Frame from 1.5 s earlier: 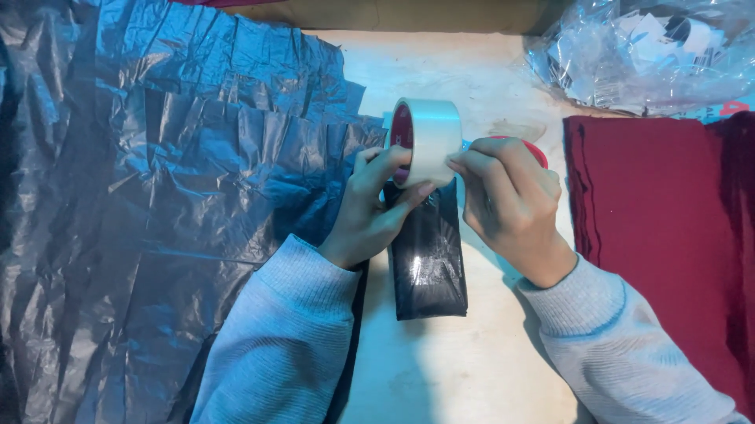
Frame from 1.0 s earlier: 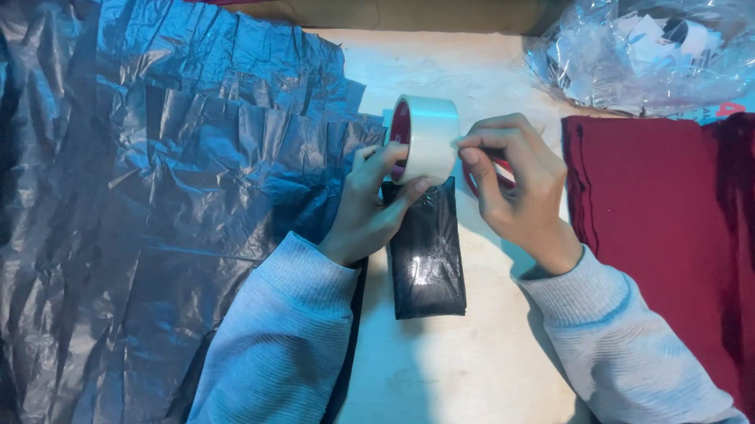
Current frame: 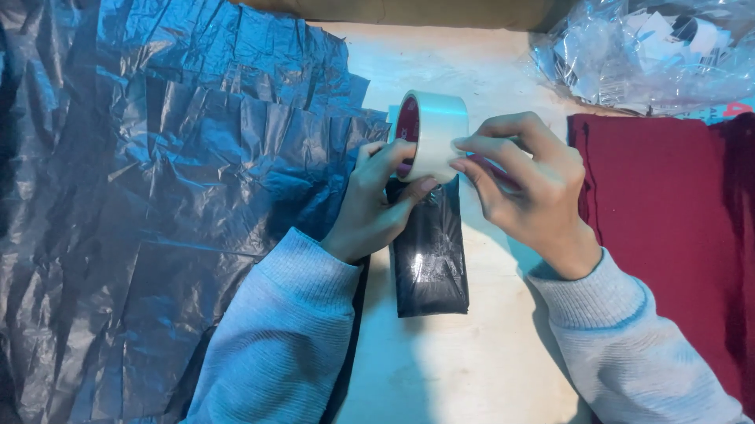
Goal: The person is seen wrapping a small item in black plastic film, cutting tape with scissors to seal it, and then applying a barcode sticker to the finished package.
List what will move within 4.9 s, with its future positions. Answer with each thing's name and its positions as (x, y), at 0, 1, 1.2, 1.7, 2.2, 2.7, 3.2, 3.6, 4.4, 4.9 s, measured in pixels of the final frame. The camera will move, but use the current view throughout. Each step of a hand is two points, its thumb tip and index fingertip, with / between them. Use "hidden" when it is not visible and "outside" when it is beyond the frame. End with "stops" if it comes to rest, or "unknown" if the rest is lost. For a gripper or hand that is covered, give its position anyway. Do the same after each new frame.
roll of clear tape with red core: (432, 135) (431, 138) (431, 138) (436, 142) (434, 141) (437, 141) stops
left hand: (433, 182)/(425, 163) (434, 182)/(431, 162) (436, 182)/(433, 162) (445, 188)/(439, 169) (439, 188)/(432, 174) (445, 189)/(434, 177) (444, 191)/(432, 178) (445, 191)/(433, 183) (450, 191)/(444, 180) (450, 185)/(440, 172)
right hand: (458, 156)/(463, 144) (459, 154)/(462, 149) (459, 149)/(459, 152) (476, 145)/(474, 159) (463, 153)/(458, 156) (490, 160)/(477, 166) (470, 157)/(462, 164) (489, 163)/(476, 169) (472, 148)/(472, 160) (472, 151)/(471, 159)

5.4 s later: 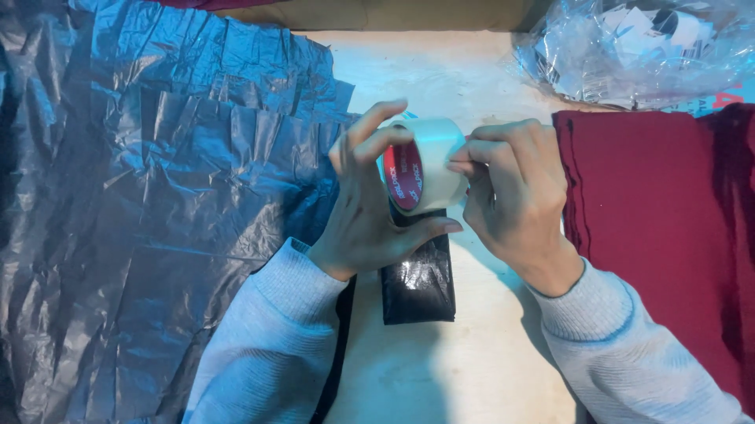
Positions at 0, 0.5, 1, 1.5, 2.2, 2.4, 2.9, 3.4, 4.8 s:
roll of clear tape with red core: (426, 165) (435, 220) (441, 219) (440, 222) (436, 221) (434, 220) (430, 219) (417, 210) (424, 221)
red-handled scissors: (467, 149) (467, 149) (467, 149) (467, 149) (467, 149) (471, 152) (485, 148) (566, 145) (521, 192)
left hand: (454, 232)/(407, 135) (466, 250)/(457, 183) (467, 248)/(456, 175) (466, 255)/(459, 173) (462, 255)/(460, 156) (459, 252)/(455, 155) (454, 250)/(449, 149) (438, 240)/(430, 138) (448, 257)/(447, 150)
right hand: (466, 150)/(464, 153) (489, 152)/(481, 171) (500, 142)/(484, 157) (503, 142)/(487, 151) (498, 154)/(497, 139) (490, 194)/(502, 145) (498, 173)/(498, 126) (550, 188)/(542, 121) (528, 240)/(502, 187)

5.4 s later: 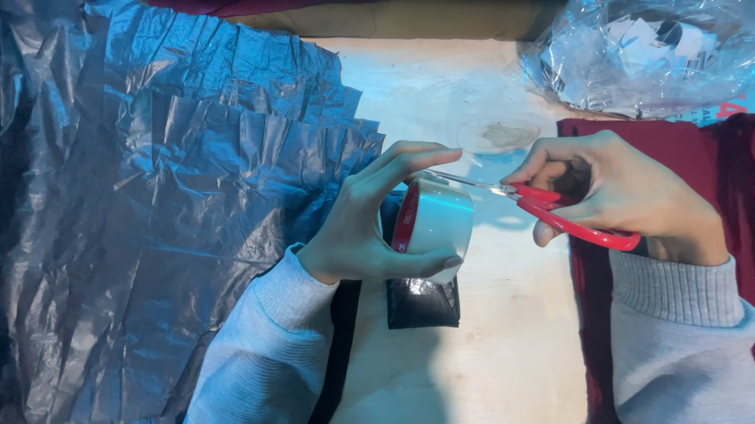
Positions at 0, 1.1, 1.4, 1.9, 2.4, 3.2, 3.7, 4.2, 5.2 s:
roll of clear tape with red core: (433, 227) (430, 220) (428, 200) (486, 104) (518, 102) stops
red-handled scissors: (527, 200) (497, 173) (476, 179) stops
small package wrapped in black plastic: (421, 261) (421, 261) (421, 261) (421, 261) (421, 261) (420, 255) (422, 219) (414, 209) (403, 230)
cut strip of clear tape: hidden (422, 96) (392, 64) (426, 119) (477, 166) (454, 155) (453, 167) (430, 186) (436, 186)
left hand: (455, 262)/(455, 156) (453, 242)/(419, 109) (457, 213)/(388, 90) (407, 169)/(418, 123) (431, 189)/(460, 184) (428, 208)/(405, 188) (425, 174)/(411, 158) (409, 180)/(400, 127) (420, 187)/(423, 186)
right hand: (530, 249)/(511, 195) (493, 196)/(497, 165) (476, 190)/(484, 165) (514, 128)/(519, 123) (504, 132)/(479, 193) (463, 167)/(472, 160) (464, 162)/(495, 124) (455, 178)/(457, 185) (446, 193)/(452, 189)

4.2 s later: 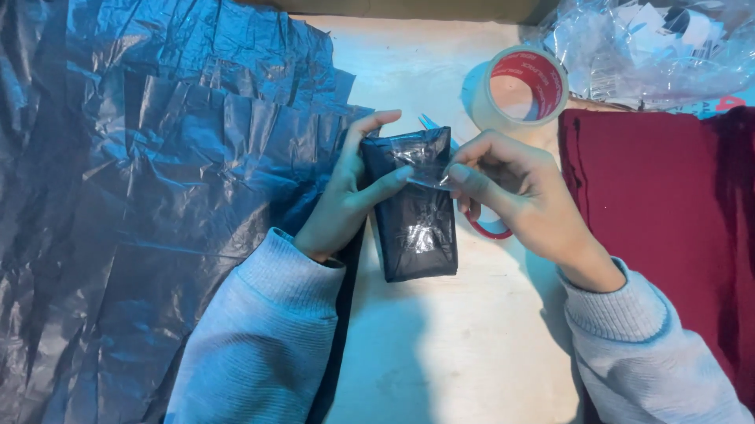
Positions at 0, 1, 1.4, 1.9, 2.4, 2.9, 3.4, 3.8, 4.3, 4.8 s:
small package wrapped in black plastic: (413, 205) (402, 227) (401, 225) (410, 205) (410, 208) (412, 219) (412, 221) stops
cut strip of clear tape: (429, 180) (435, 179) (428, 162) (462, 157) (435, 185) (431, 196) (426, 197) (428, 199) stops
left hand: (407, 173)/(397, 116) (419, 181)/(422, 179) (412, 172)/(416, 167) (409, 174)/(382, 125) (414, 180)/(382, 124) (421, 186)/(400, 132) (419, 188)/(402, 135) (414, 188)/(404, 135) (415, 189)/(408, 139) (425, 192)/(412, 142)
right hand: (457, 171)/(457, 179) (445, 187)/(451, 183) (438, 172)/(442, 155) (496, 150)/(490, 142) (447, 181)/(445, 130) (444, 204)/(463, 147) (445, 205)/(469, 149) (444, 207)/(475, 151) (445, 210)/(468, 155) (444, 211)/(466, 158)

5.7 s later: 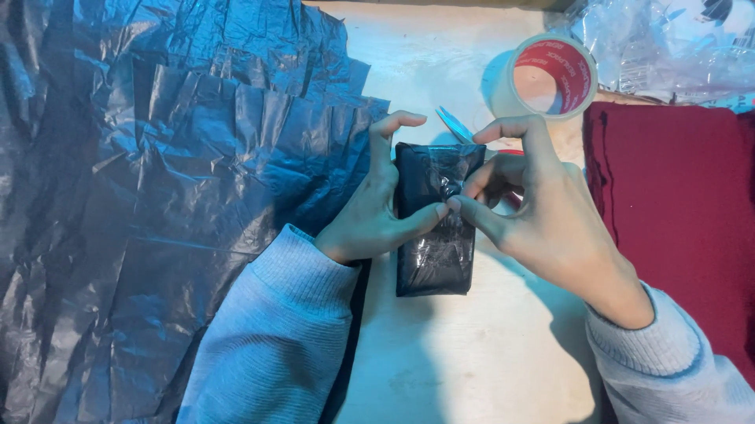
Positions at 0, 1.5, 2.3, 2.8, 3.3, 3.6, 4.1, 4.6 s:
small package wrapped in black plastic: (436, 219) (429, 210) (423, 208) (425, 189) (460, 165) (435, 140) (450, 192) (444, 202)
cut strip of clear tape: (447, 192) (435, 179) (427, 177) (425, 159) hidden hidden hidden hidden
left hand: (447, 202)/(422, 126) (432, 168)/(405, 120) (424, 165)/(399, 114) (416, 153)/(387, 105) (341, 131)/(394, 93) (419, 153)/(407, 107) (450, 193)/(436, 136) (433, 164)/(433, 141)
right hand: (460, 206)/(482, 142) (446, 178)/(486, 113) (443, 192)/(472, 111) (446, 194)/(456, 133) (513, 200)/(500, 199) (508, 136)/(520, 79) (479, 152)/(498, 172) (511, 133)/(480, 173)

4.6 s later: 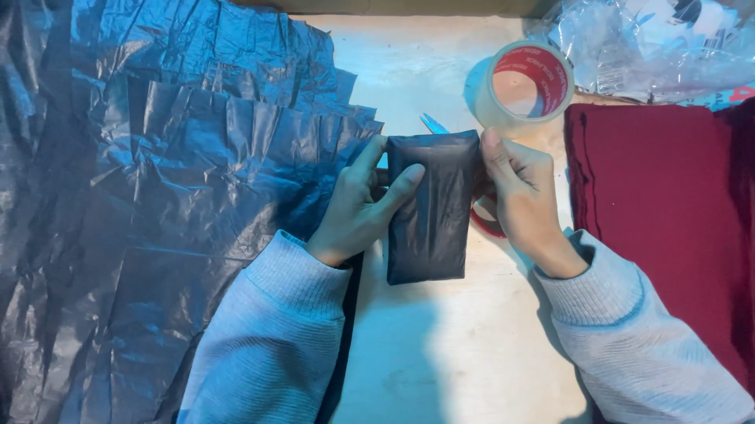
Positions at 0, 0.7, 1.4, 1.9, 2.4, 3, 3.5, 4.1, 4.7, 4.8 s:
small package wrapped in black plastic: (431, 206) (438, 155) (437, 178) (440, 169) (450, 159) (449, 160) (445, 159) (443, 184) stops
left hand: (417, 170)/(417, 148) (371, 142)/(394, 142) (363, 141)/(394, 158) (379, 148)/(407, 147) (400, 167)/(385, 94) (418, 178)/(408, 112) (415, 176)/(403, 110) (407, 168)/(412, 126) (406, 170)/(410, 132) (408, 171)/(409, 134)
right hand: (492, 139)/(465, 177) (530, 125)/(516, 99) (505, 135)/(495, 122) (532, 124)/(510, 116) (544, 117)/(521, 112) (506, 129)/(515, 106) (476, 147)/(505, 99) (512, 25)/(527, 22) outside outside

